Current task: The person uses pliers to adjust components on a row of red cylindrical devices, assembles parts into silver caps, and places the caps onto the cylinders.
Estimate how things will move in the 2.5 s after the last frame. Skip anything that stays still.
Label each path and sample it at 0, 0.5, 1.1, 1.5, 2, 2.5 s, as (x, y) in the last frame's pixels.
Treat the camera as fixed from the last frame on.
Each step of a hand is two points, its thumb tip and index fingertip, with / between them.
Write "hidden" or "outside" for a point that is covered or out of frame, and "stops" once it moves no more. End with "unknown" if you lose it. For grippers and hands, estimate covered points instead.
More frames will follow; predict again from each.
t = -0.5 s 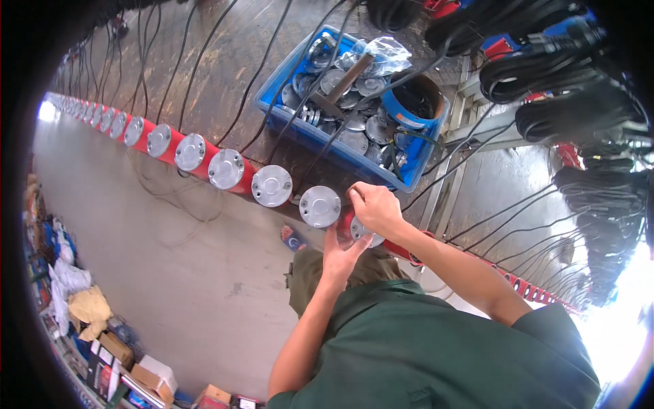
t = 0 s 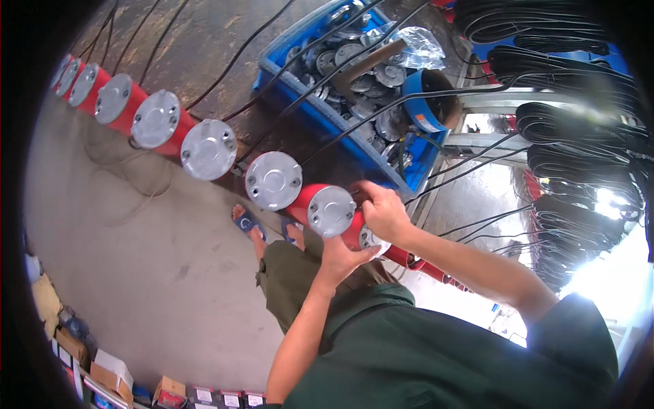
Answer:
red cylinder with silver cap: (366, 237) (359, 224) (371, 231) (373, 232) stops
pliers: (425, 141) (426, 172) (426, 209) (426, 233) (426, 231) (430, 254)
left hand: (378, 248)/(350, 210) (364, 236)/(340, 203) (385, 246)/(364, 203) (389, 240)/(377, 206) stops
right hand: (365, 197)/(354, 190) (389, 160)/(403, 142) (408, 157)/(427, 129) (448, 244)/(432, 218) (457, 246)/(433, 215) (448, 267)/(445, 253)

